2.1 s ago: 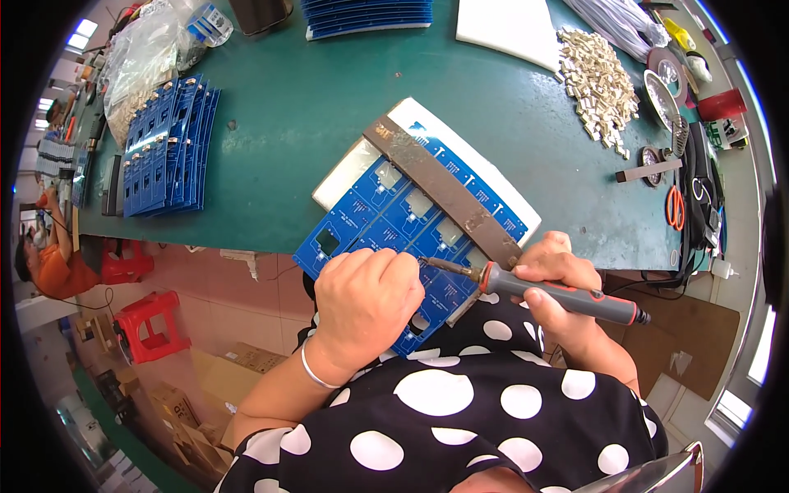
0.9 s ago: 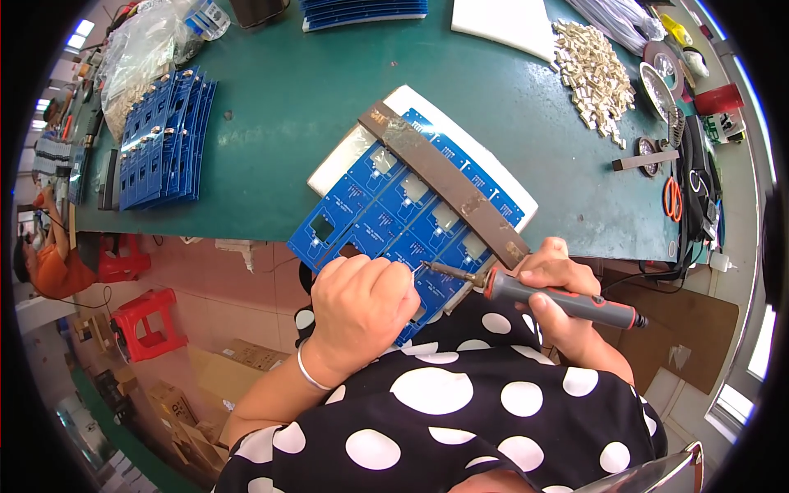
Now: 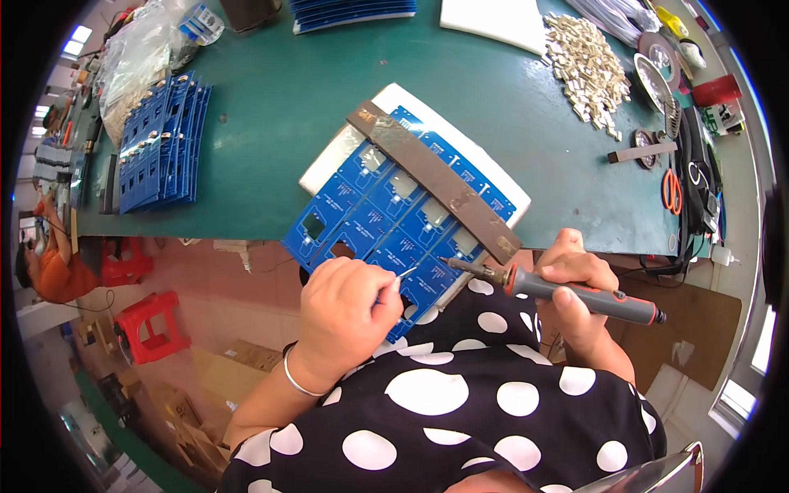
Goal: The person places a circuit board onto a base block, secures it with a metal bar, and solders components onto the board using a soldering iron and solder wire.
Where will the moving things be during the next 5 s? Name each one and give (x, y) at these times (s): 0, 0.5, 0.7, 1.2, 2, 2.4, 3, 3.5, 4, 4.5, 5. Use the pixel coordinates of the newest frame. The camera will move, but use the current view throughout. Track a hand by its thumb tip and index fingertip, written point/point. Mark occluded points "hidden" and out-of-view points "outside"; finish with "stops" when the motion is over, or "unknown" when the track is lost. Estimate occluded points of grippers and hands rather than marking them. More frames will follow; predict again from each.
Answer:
grey and red soldering iron: (557, 292) (557, 303) (555, 302) (551, 295) (555, 302) (558, 311) (552, 312) (555, 313) (580, 222) (518, 173) (552, 132)
thin solder wire: (406, 274) (435, 279) (434, 276) (433, 269) (420, 279) (435, 294) (436, 286) (393, 264) (409, 238) (442, 201) (394, 123)
left hand: (393, 283)/(387, 282) (409, 291)/(412, 294) (410, 288)/(412, 292) (414, 278)/(410, 286) (403, 290)/(402, 293) (412, 300)/(417, 304) (420, 293)/(417, 297) (384, 270)/(383, 268) (391, 247)/(390, 246) (405, 212)/(404, 203) (371, 141)/(369, 132)
right hand: (545, 296)/(542, 276) (542, 306)/(539, 287) (538, 305)/(537, 288) (536, 297)/(532, 277) (536, 304)/(537, 288) (544, 312)/(543, 297) (536, 316)/(533, 297) (538, 316)/(538, 300) (563, 283)/(567, 220) (490, 192)/(492, 163) (535, 145)/(525, 107)

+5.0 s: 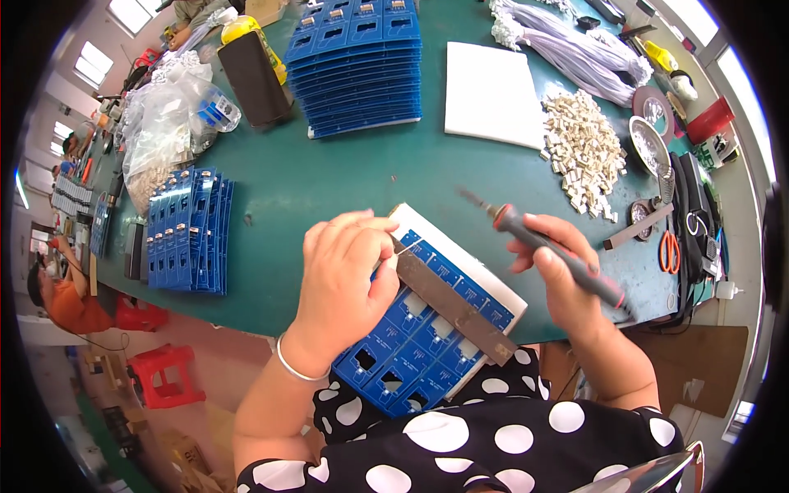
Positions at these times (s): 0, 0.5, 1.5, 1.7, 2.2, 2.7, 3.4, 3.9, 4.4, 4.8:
grey and red soldering iron: (545, 249) (506, 292) (528, 263) (524, 264) (519, 262) (514, 252) (530, 275) (522, 271) (525, 272) (554, 305)
thin solder wire: (406, 249) (437, 293) (398, 264) (399, 263) (403, 261) (404, 253) (414, 272) (411, 264) (401, 253) (437, 293)
flat brown metal bar: (444, 299) (440, 311) (420, 335) stops
left hand: (386, 264)/(385, 260) (411, 296)/(411, 293) (380, 276)/(381, 276) (380, 276)/(380, 275) (381, 275)/(385, 276) (384, 266)/(389, 264) (391, 280)/(394, 280) (396, 272)/(395, 269) (382, 263)/(386, 262) (419, 300)/(420, 303)
right hand: (528, 265)/(521, 226) (475, 323)/(486, 301) (518, 261)/(508, 254) (513, 260)/(504, 254) (510, 258)/(501, 252) (502, 250)/(493, 244) (517, 270)/(509, 264) (508, 268)/(500, 260) (511, 271)/(506, 263) (546, 303)/(539, 290)

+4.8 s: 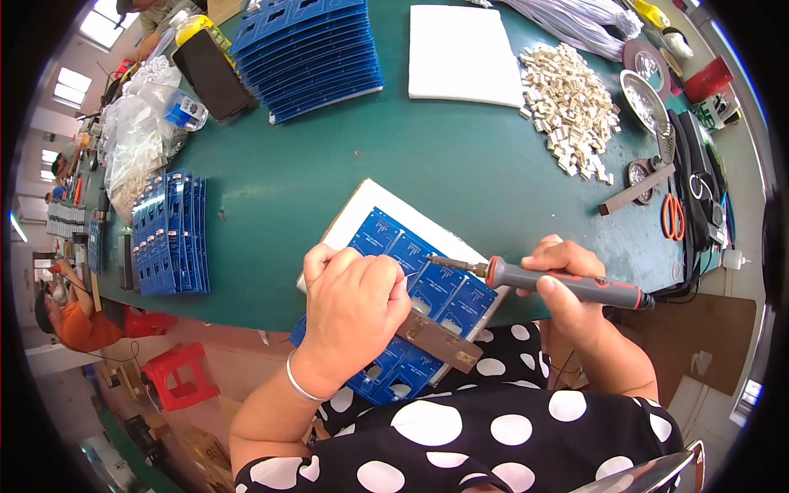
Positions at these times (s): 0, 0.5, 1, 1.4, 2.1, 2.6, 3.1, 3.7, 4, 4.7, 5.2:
grey and red soldering iron: (542, 282) (536, 283) (531, 280) (529, 277) (545, 242) (519, 242) (529, 223) (524, 227) (526, 235) (530, 251) (536, 267)
thin solder wire: (412, 274) (418, 267) (417, 262) (417, 262) (416, 271) (397, 278) (392, 259) (394, 263) (394, 262) (402, 262) (410, 256)
left hand: (393, 281)/(393, 286) (399, 277)/(402, 281) (402, 271)/(400, 276) (401, 268)/(400, 272) (402, 283)/(396, 275) (372, 292)/(368, 291) (367, 275)/(366, 277) (373, 281)/(369, 283) (372, 279)/(368, 284) (383, 277)/(380, 278) (390, 271)/(389, 270)
right hand: (532, 280)/(525, 264) (526, 282)/(519, 271) (523, 276)/(515, 267) (521, 276)/(513, 264) (527, 284)/(523, 243) (494, 259)/(485, 226) (513, 221)/(494, 218) (506, 222)/(490, 220) unknown

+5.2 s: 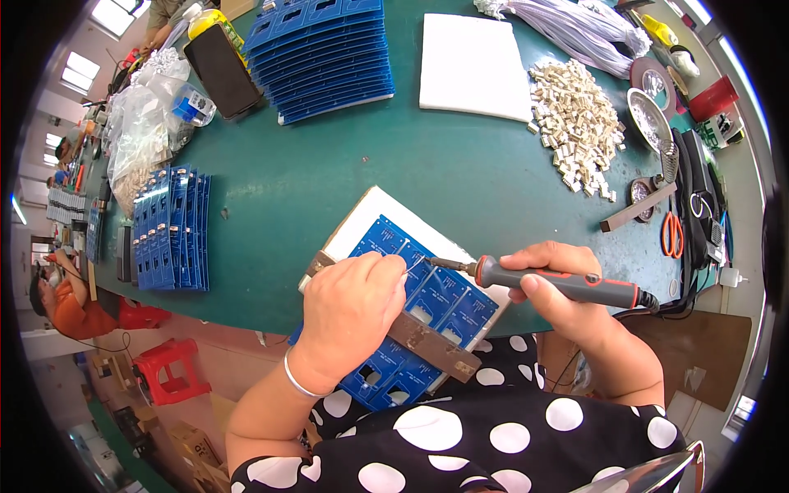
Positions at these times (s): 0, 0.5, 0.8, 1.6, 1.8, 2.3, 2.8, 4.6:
grey and red soldering iron: (538, 281) (534, 276) (540, 283) (531, 280) (535, 283) (566, 303) (534, 283) (560, 309)
thin solder wire: (413, 265) (409, 266) (416, 271) (403, 265) (405, 267) (419, 280) (413, 267) hidden
left hand: (393, 279)/(393, 277) (390, 278)/(388, 278) (396, 283)/(394, 281) (385, 280)/(381, 279) (388, 281)/(383, 279) (394, 293)/(396, 294) (391, 280)/(391, 280) unknown
right hand: (519, 283)/(505, 264) (517, 276)/(501, 260) (521, 287)/(507, 268) (514, 286)/(499, 262) (516, 291)/(503, 266) (552, 308)/(539, 282) (517, 290)/(503, 265) (547, 313)/(529, 287)

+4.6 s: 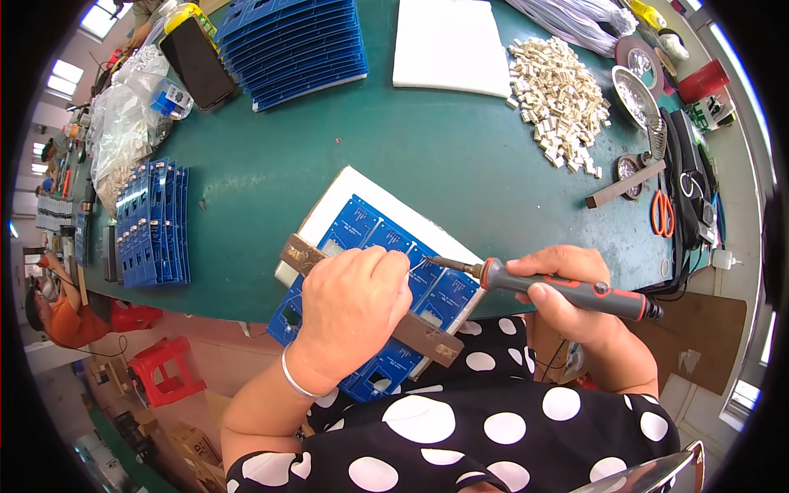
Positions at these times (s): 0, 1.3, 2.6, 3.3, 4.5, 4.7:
grey and red soldering iron: (545, 287) (546, 292) (552, 302) (544, 295) (568, 303) (568, 303)
thin solder wire: hidden (424, 266) (428, 285) (426, 275) (455, 287) (455, 287)
right hand: (530, 292)/(511, 265) (533, 297)/(515, 271) (539, 304)/(528, 286) (530, 300)/(523, 280) (560, 303)/(547, 289) (558, 303)/(547, 288)

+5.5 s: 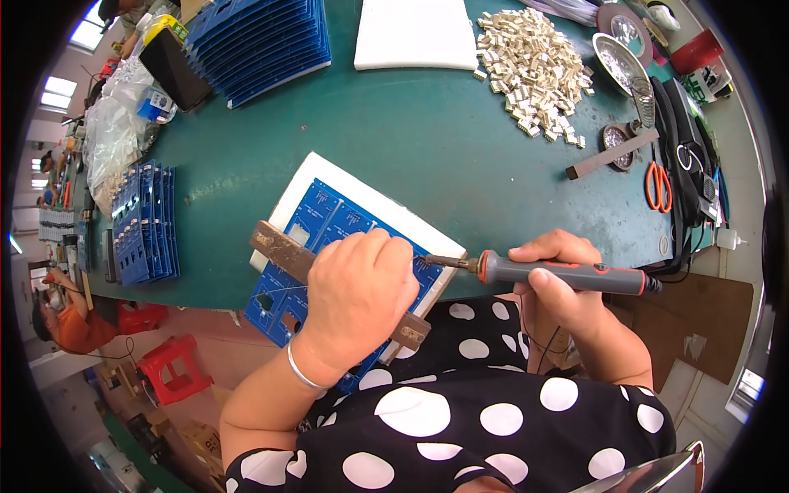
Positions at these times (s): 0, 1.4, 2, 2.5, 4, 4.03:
grey and red soldering iron: (540, 274) (550, 295) (547, 291) (648, 205) (631, 172) (632, 173)
thin solder wire: (417, 259) (428, 278) hidden hidden hidden hidden
left hand: (403, 267)/(397, 265) (412, 286)/(405, 287) (395, 266)/(392, 267) (141, 277)/(144, 295) (250, 313)/(271, 324) (252, 315)/(275, 322)
right hand: (525, 277)/(512, 258) (540, 295)/(523, 279) (533, 293)/(522, 273) (656, 206)/(659, 190) (639, 156)/(618, 158) (639, 157)/(618, 161)

